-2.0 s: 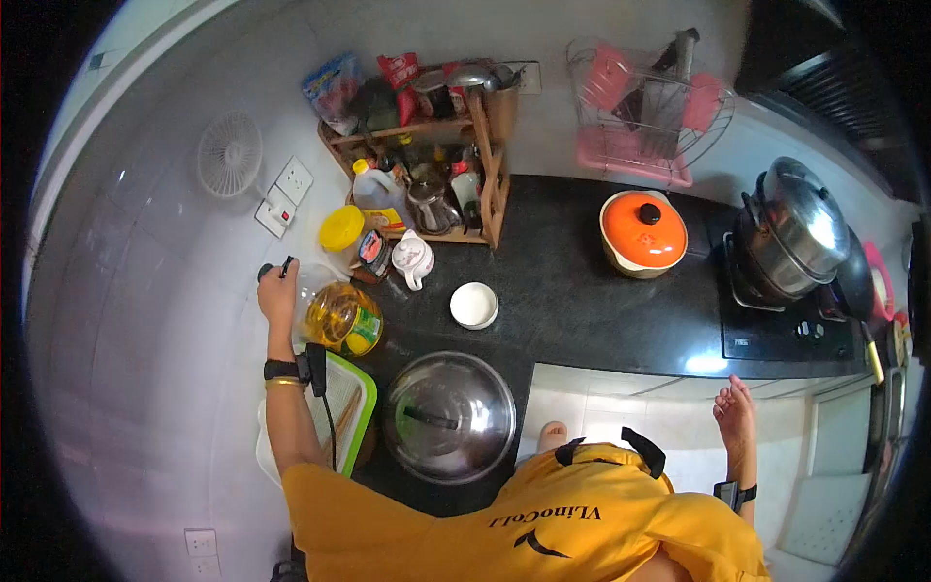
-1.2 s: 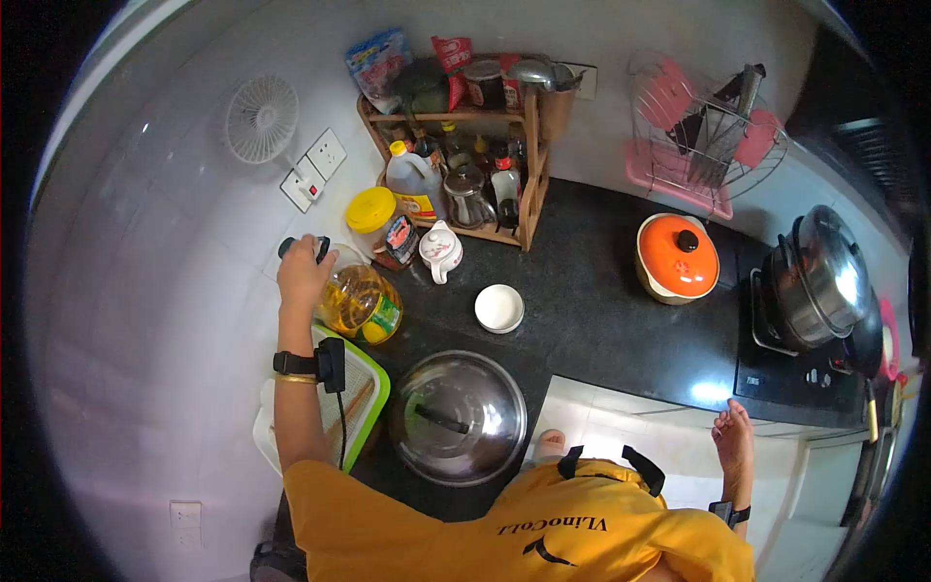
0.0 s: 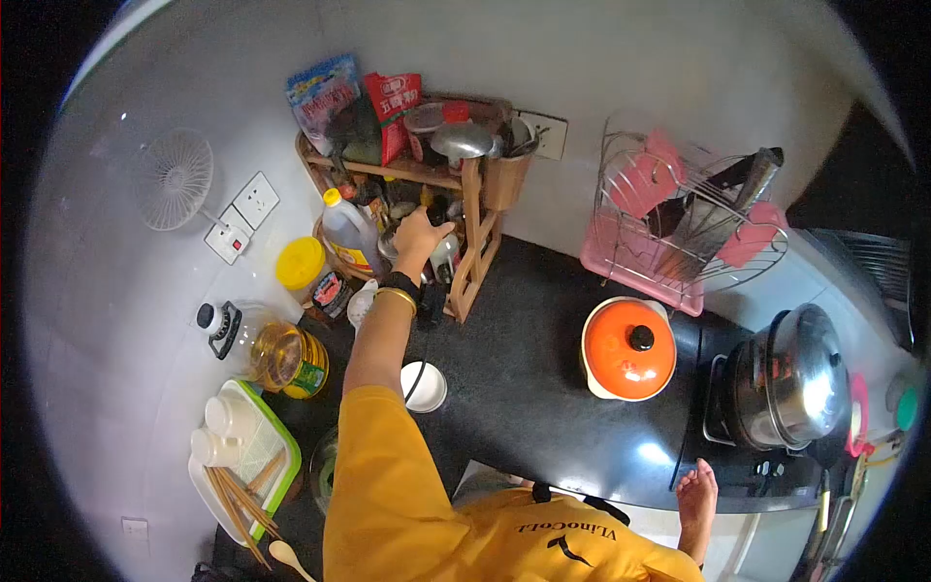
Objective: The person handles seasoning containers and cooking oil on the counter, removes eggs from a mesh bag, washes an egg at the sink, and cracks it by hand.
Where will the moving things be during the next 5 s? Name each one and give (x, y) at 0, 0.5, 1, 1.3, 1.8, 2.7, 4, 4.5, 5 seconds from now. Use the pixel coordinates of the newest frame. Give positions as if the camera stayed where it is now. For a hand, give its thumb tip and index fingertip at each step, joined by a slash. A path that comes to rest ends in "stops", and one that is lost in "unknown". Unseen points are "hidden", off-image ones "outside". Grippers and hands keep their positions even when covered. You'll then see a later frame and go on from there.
sauce bottle with red label and black cap: (445, 250) (426, 245) (597, 436) (676, 466) (667, 446) (667, 440) (675, 440) stops
dark sauce jug with yellow flip cap: hidden hidden hidden hidden hidden (458, 229) (432, 303) (586, 438) (621, 447)
left hand: (453, 223)/(424, 208) (421, 207)/(403, 202) (621, 429)/(606, 409) (687, 476)/(690, 454) (665, 386)/(665, 353) (466, 225)/(468, 227) (448, 300)/(448, 296) (590, 437)/(583, 434) (633, 449)/(619, 449)
right hand: (703, 463)/(701, 457) (690, 445)/(686, 441) (632, 489)/(651, 446) (649, 476)/(670, 449) (665, 458)/(691, 427) (665, 446)/(696, 419) (666, 450)/(695, 417) (668, 455)/(696, 417) (670, 458)/(698, 419)

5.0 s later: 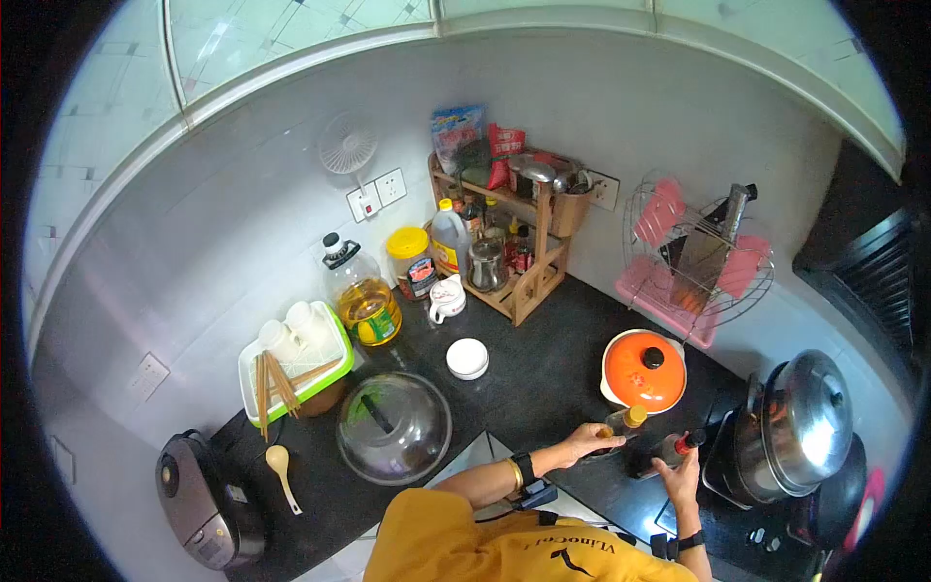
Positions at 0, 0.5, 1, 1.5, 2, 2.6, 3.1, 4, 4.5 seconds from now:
dark sauce jug with yellow flip cap: (612, 432) (621, 433) (633, 440) (633, 440) (635, 432) (629, 435) (636, 438) (629, 433) (624, 434)
left hand: (622, 435)/(611, 439) (628, 441)/(619, 432) (644, 417)/(664, 389) (645, 420)/(660, 402) (648, 423)/(659, 403) (645, 415)/(660, 413) (644, 423)/(656, 403) (640, 417)/(652, 408) (651, 424)/(649, 405)
right hand: (656, 462)/(688, 431) (667, 468)/(713, 438) (637, 520)/(644, 506) (610, 497)/(617, 481) (596, 440)/(599, 435) (603, 436)/(601, 440) stops

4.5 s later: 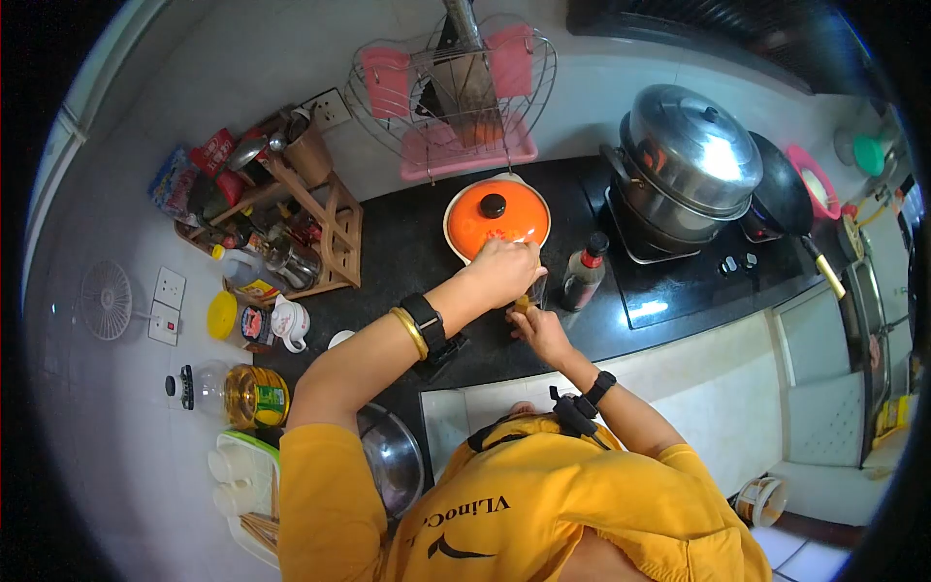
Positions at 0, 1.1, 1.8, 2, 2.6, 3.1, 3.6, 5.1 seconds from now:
left hand: (543, 271)/(524, 255) (510, 234)/(523, 248) (614, 287)/(574, 238) (606, 271)/(581, 241) (612, 287)/(589, 265) (608, 286)/(588, 279) (612, 260)/(580, 257) (503, 384)/(500, 395)
right hand: (510, 312)/(520, 320) (583, 242)/(602, 222) (578, 250)/(598, 229) (590, 264)/(595, 232) (595, 275)/(597, 252) (577, 202)/(573, 207) (661, 282)/(665, 275) (644, 405)/(646, 401)

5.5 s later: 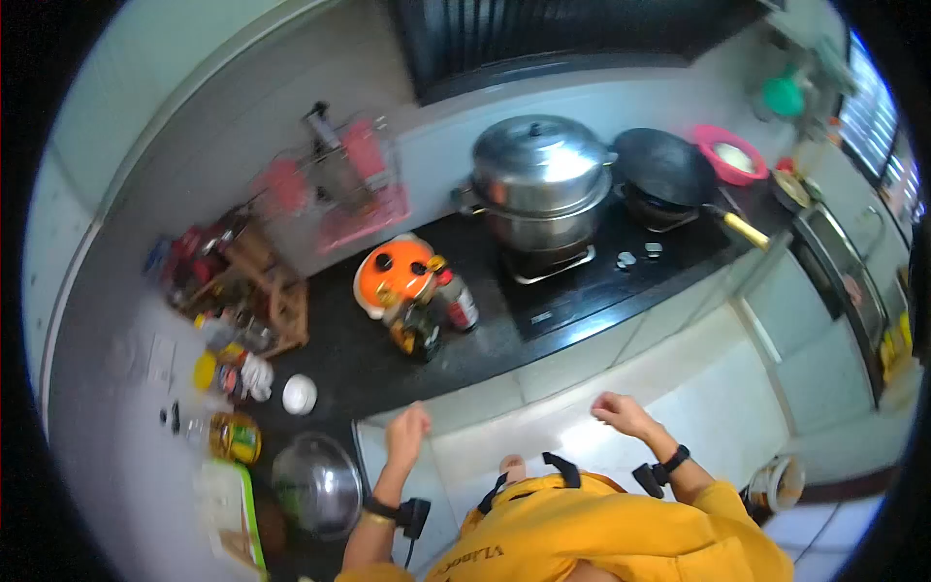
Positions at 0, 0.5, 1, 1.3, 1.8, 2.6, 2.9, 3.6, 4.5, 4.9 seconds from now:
large clear cooking oil bottle: (223, 435) (223, 435) (223, 435) (223, 435) (220, 431) (202, 417) (199, 411) (346, 419) (781, 375) (812, 295)
left hand: (417, 403)/(426, 421) (476, 463)/(463, 449) (294, 429)/(282, 420) (187, 400)/(171, 395) (174, 407)/(174, 413) (147, 387)/(146, 399) (138, 373)/(137, 385) (269, 411)/(250, 404) (869, 331)/(863, 316) (874, 245)/(869, 235)
right hand: (595, 409)/(596, 407) (633, 425)/(634, 425) (594, 413)/(595, 413) (511, 402)/(513, 402) (458, 398)/(465, 396) (443, 401)/(447, 397) (445, 400)/(447, 398) (557, 435)/(559, 432) (785, 407)/(771, 407) (823, 317)/(811, 317)

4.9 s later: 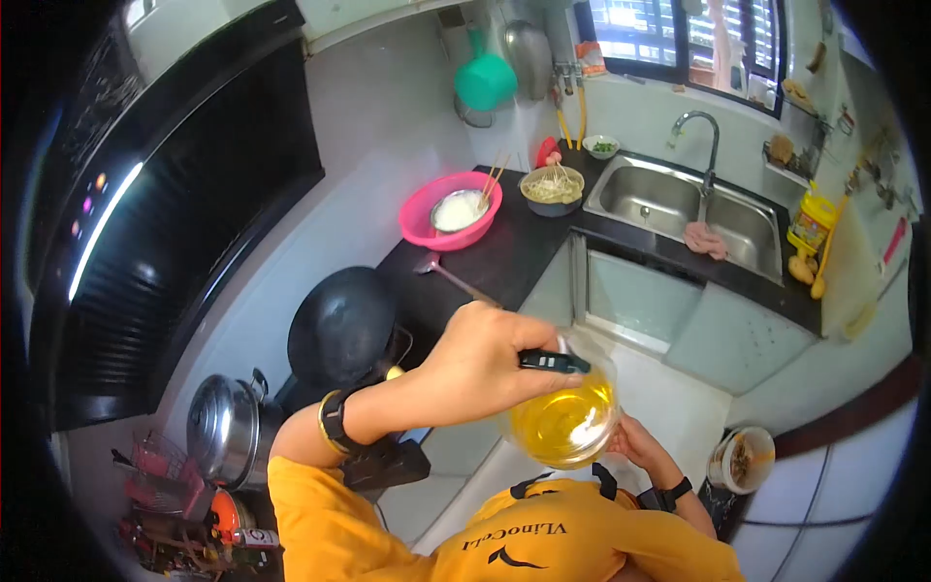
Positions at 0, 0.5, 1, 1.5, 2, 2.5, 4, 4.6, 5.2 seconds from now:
large clear cooking oil bottle: (563, 403) (522, 271) (505, 245) (501, 234) stops
left hand: (571, 382)/(547, 363) (519, 180)/(505, 184) (498, 162)/(488, 164) (496, 183)/(467, 155) (403, 510)/(352, 505) outside unknown
right hand: (615, 404)/(594, 411) (577, 285)/(568, 302) (534, 237)/(529, 256) (538, 253)/(537, 264) (484, 435)/(497, 434) outside unknown

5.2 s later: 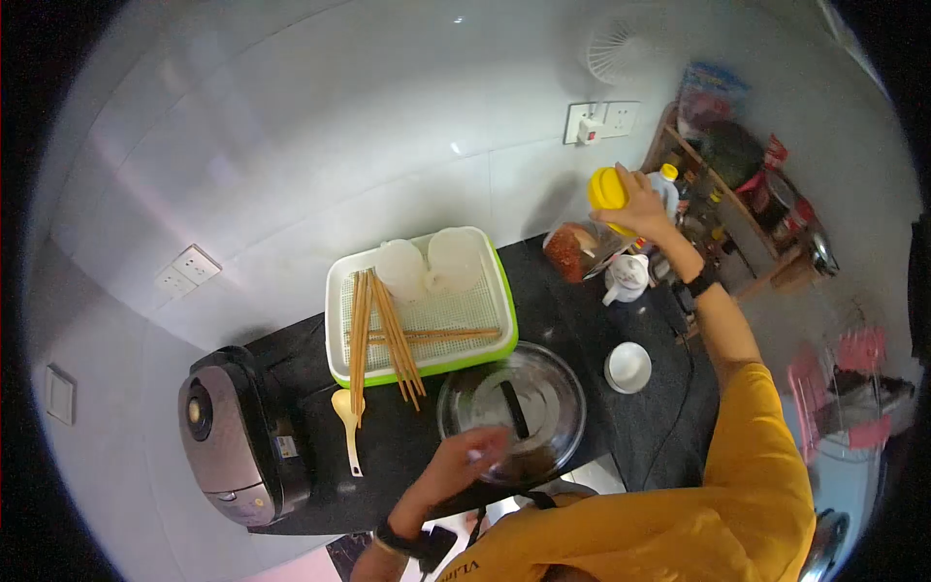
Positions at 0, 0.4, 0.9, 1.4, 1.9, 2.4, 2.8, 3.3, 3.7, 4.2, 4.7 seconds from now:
clear chili jar with yellow lid: (591, 230) (573, 438) (596, 556) (665, 575) (667, 576) outside (657, 508) (709, 416) (719, 396) (713, 405) (711, 418)
left hand: (500, 454)/(505, 428) (461, 431)/(534, 436) (502, 538)/(561, 520) outside/(637, 545) outside/(643, 557) (610, 573)/(646, 566) (612, 489)/(644, 480) (682, 410)/(672, 395) (723, 427)/(722, 370) (703, 426)/(726, 369) (711, 442)/(724, 376)
right hand: (599, 213)/(623, 161) (604, 506)/(673, 397) outside outside/(753, 579) outside/(755, 573) outside outside/(749, 505) (719, 423)/(753, 374) (718, 385)/(753, 356) (724, 432)/(727, 373) (713, 435)/(735, 383)

